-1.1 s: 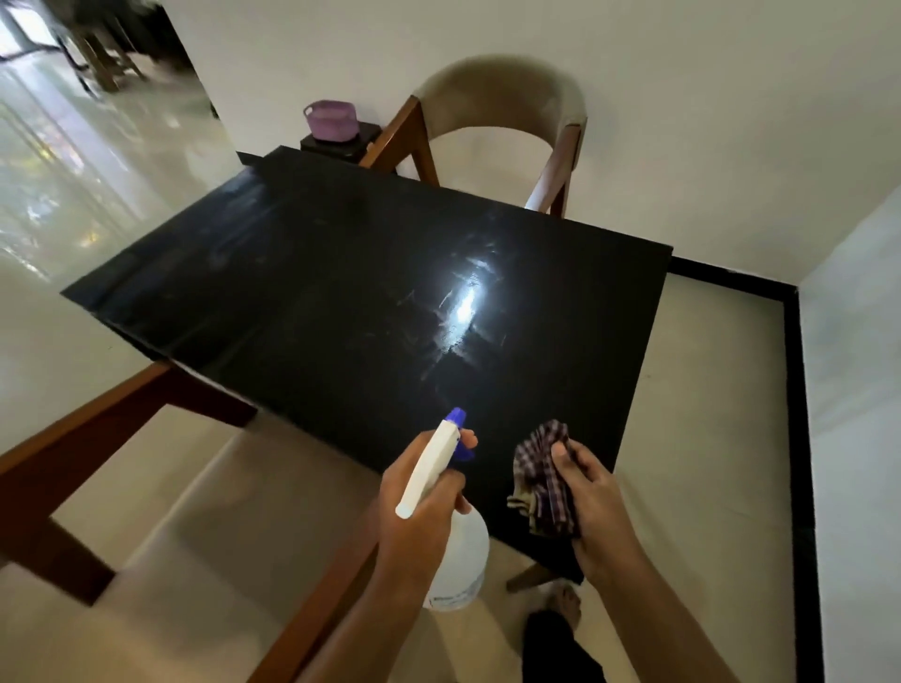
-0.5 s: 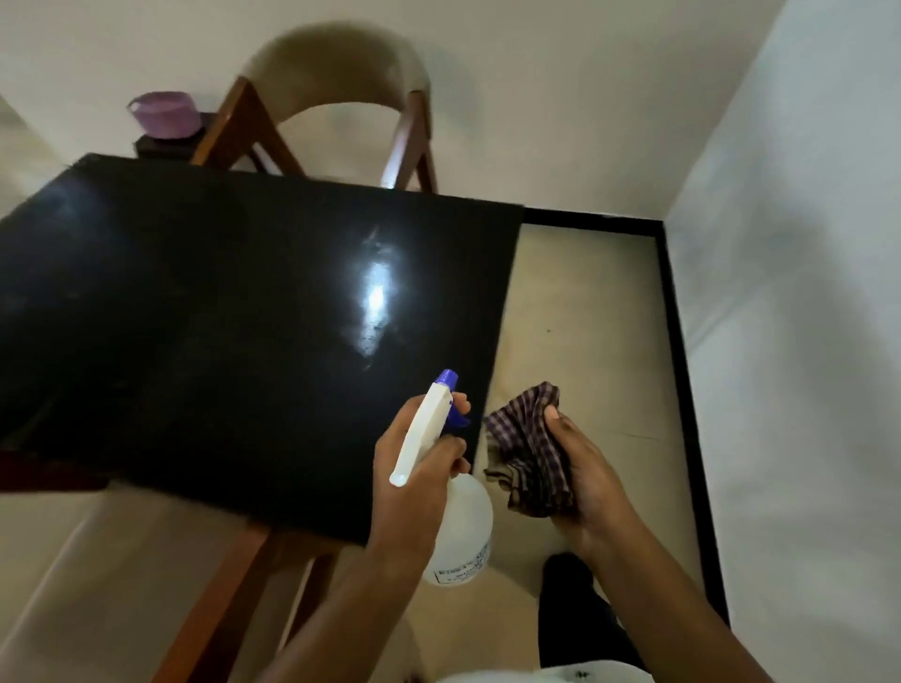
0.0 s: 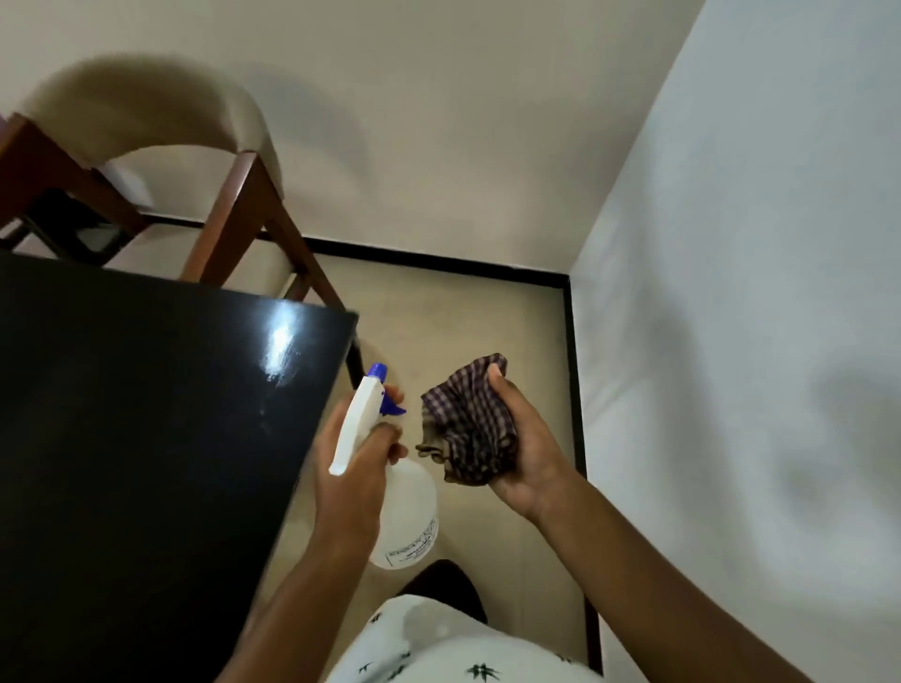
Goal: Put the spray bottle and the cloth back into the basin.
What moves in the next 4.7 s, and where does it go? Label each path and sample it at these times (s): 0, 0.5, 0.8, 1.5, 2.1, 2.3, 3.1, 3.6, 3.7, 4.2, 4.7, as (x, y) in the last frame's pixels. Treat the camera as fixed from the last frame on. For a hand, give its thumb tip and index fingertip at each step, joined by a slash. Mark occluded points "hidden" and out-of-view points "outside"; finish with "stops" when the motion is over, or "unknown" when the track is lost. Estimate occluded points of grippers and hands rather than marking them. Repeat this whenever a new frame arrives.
white spray bottle with blue nozzle: (390, 476) (383, 164) (323, 42) outside outside outside outside outside outside outside outside
dark checkered cloth: (469, 421) (425, 160) (358, 63) outside outside outside outside outside outside outside outside
left hand: (398, 423)/(391, 390) (389, 137)/(376, 124) (321, 36)/outside outside outside outside outside outside outside outside outside
right hand: (488, 370)/(451, 387) (423, 129)/(414, 148) (353, 31)/(346, 56) outside outside outside outside outside outside outside outside

